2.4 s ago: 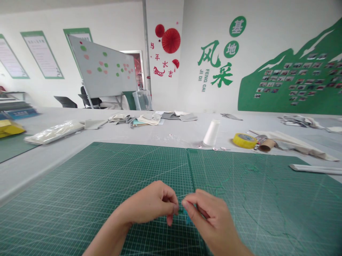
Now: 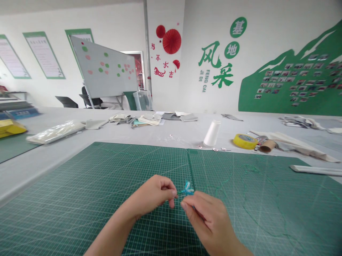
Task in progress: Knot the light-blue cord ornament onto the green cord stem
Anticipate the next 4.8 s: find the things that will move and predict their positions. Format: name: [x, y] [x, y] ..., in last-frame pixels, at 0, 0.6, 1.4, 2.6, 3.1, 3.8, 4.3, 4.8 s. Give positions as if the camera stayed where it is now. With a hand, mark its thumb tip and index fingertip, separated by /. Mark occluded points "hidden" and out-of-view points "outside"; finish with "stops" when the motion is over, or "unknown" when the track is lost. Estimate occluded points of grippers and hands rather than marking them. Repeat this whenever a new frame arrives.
light-blue cord flower with green stem: [188, 188] [185, 176] [196, 218] [185, 180] [189, 181] [195, 228] [180, 200] [185, 180]
left hand: [177, 194]/[176, 201] [177, 188]/[172, 188] [179, 216]/[180, 220] [175, 186]/[172, 193] [179, 188]/[175, 193] [178, 224]/[178, 226] [173, 202]/[172, 210] [175, 187]/[172, 191]
right hand: [186, 204]/[181, 214] [185, 201]/[186, 214] [184, 200]/[188, 209] [184, 202]/[185, 216] [185, 194]/[192, 209] [184, 199]/[189, 209] [184, 203]/[184, 215] [184, 202]/[183, 215]

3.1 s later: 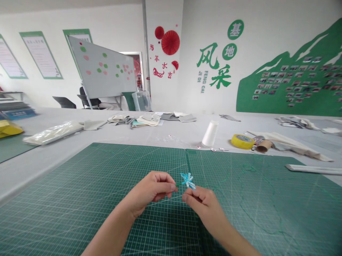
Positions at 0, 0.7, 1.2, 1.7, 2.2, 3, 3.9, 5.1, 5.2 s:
light-blue cord flower with green stem: [187, 181] [193, 227] [178, 199] [183, 180] [190, 196] [191, 231] [182, 178] [188, 174] [190, 176]
long thin green cord: [242, 199] [243, 200] [242, 198] [242, 198] [243, 199] [242, 198] [243, 200] [257, 207] [257, 207]
left hand: [177, 188]/[173, 192] [176, 222]/[176, 225] [171, 202]/[171, 209] [174, 186]/[170, 191] [177, 200]/[175, 204] [171, 216]/[171, 222] [176, 182]/[172, 188] [182, 178]/[182, 185] [184, 179]/[184, 187]
right hand: [183, 193]/[190, 208] [182, 198]/[188, 208] [183, 202]/[183, 214] [182, 201]/[181, 214] [183, 196]/[188, 209] [181, 208]/[183, 222] [181, 202]/[184, 216] [169, 202]/[174, 172] [176, 190]/[174, 177]

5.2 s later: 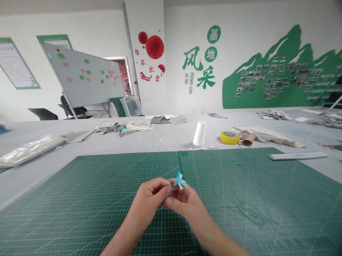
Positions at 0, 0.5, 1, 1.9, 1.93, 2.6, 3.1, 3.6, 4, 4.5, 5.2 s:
light-blue cord flower with green stem: [179, 181] [182, 181] [178, 178] [182, 185] [183, 186] [187, 220] [176, 184] [172, 176] [181, 195] [189, 230] [174, 186]
left hand: [173, 186]/[174, 194] [175, 187]/[176, 197] [173, 185]/[173, 194] [172, 192]/[174, 197] [173, 195]/[174, 200] [170, 219]/[171, 230] [164, 191]/[165, 200] [166, 185]/[164, 194] [168, 201]/[170, 207] [171, 230]/[174, 238] [164, 195]/[163, 203]
right hand: [166, 199]/[164, 185] [177, 185]/[179, 194] [175, 186]/[176, 191] [173, 190]/[175, 199] [173, 192]/[176, 200] [174, 200]/[180, 208] [174, 198]/[176, 209] [173, 197]/[176, 208] [172, 198]/[177, 205] [175, 207]/[180, 212] [175, 201]/[176, 213]

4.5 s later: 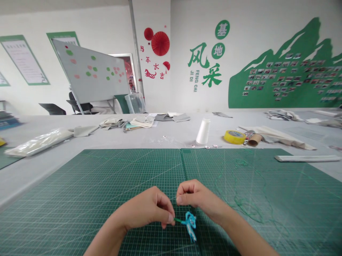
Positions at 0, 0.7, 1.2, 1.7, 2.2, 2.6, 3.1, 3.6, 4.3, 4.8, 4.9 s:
light-blue cord flower with green stem: [189, 223] [176, 181] [174, 173] [185, 197] [189, 223] [171, 200] [174, 174] [177, 177] [185, 226] [169, 198] [176, 188]
long thin green cord: [242, 205] [240, 203] [238, 203] [238, 203] [236, 203] [235, 204] stops
left hand: [172, 221]/[175, 229] [166, 188]/[165, 196] [167, 181]/[166, 186] [170, 199]/[168, 201] [170, 219]/[169, 225] [167, 203]/[166, 210] [165, 182]/[162, 188] [167, 185]/[163, 191] [166, 220]/[166, 226] [164, 198]/[164, 204] [164, 194]/[164, 200]
right hand: [176, 200]/[182, 205] [176, 195]/[177, 206] [175, 195]/[178, 204] [173, 197]/[180, 202] [172, 200]/[178, 205] [174, 196]/[176, 206] [176, 193]/[174, 203] [175, 190]/[178, 201] [171, 202]/[174, 210] [174, 196]/[174, 206] [175, 196]/[174, 207]

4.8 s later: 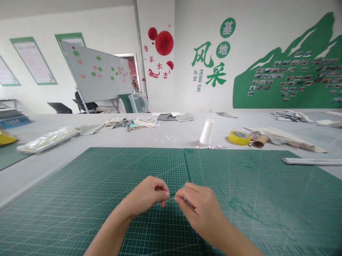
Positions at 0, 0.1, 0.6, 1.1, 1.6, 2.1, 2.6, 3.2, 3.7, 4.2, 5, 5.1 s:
light-blue cord flower with green stem: [173, 197] [180, 187] [178, 173] [184, 183] [192, 223] [184, 197] [178, 178] [188, 194] [193, 227] [186, 198] [178, 172] [178, 172]
left hand: [168, 197]/[168, 203] [168, 193]/[167, 199] [169, 179]/[167, 185] [171, 189]/[169, 193] [172, 218]/[174, 224] [171, 211]/[173, 218] [168, 184]/[166, 190] [173, 197]/[171, 202] [174, 222]/[175, 228] [170, 199]/[170, 206] [169, 180]/[165, 188] [169, 180]/[165, 188]
right hand: [178, 195]/[178, 205] [179, 195]/[178, 206] [179, 193]/[179, 205] [176, 192]/[186, 202] [177, 200]/[183, 205] [177, 200]/[179, 209] [178, 197]/[179, 209] [176, 192]/[183, 200] [176, 198]/[180, 204] [178, 194]/[178, 204] [179, 193]/[181, 203] [179, 193]/[182, 204]

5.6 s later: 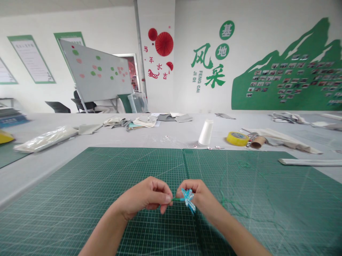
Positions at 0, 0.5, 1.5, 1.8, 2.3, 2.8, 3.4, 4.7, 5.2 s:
light-blue cord flower with green stem: [188, 199] [190, 224] [179, 185] [177, 173] [179, 173] [180, 173] [182, 176] [183, 177] [184, 181]
long thin green cord: [231, 206] [231, 205] [230, 204] [230, 205] [234, 203] [232, 205] [235, 204] [224, 197] [224, 197]
left hand: [171, 200]/[171, 205] [169, 218]/[172, 225] [166, 191]/[165, 199] [168, 181]/[166, 187] [170, 181]/[167, 186] [171, 182]/[168, 187] [174, 183]/[170, 190] [176, 182]/[170, 188] [176, 186]/[171, 190]
right hand: [178, 194]/[182, 200] [174, 198]/[180, 205] [177, 196]/[176, 207] [179, 192]/[178, 202] [179, 190]/[180, 200] stops

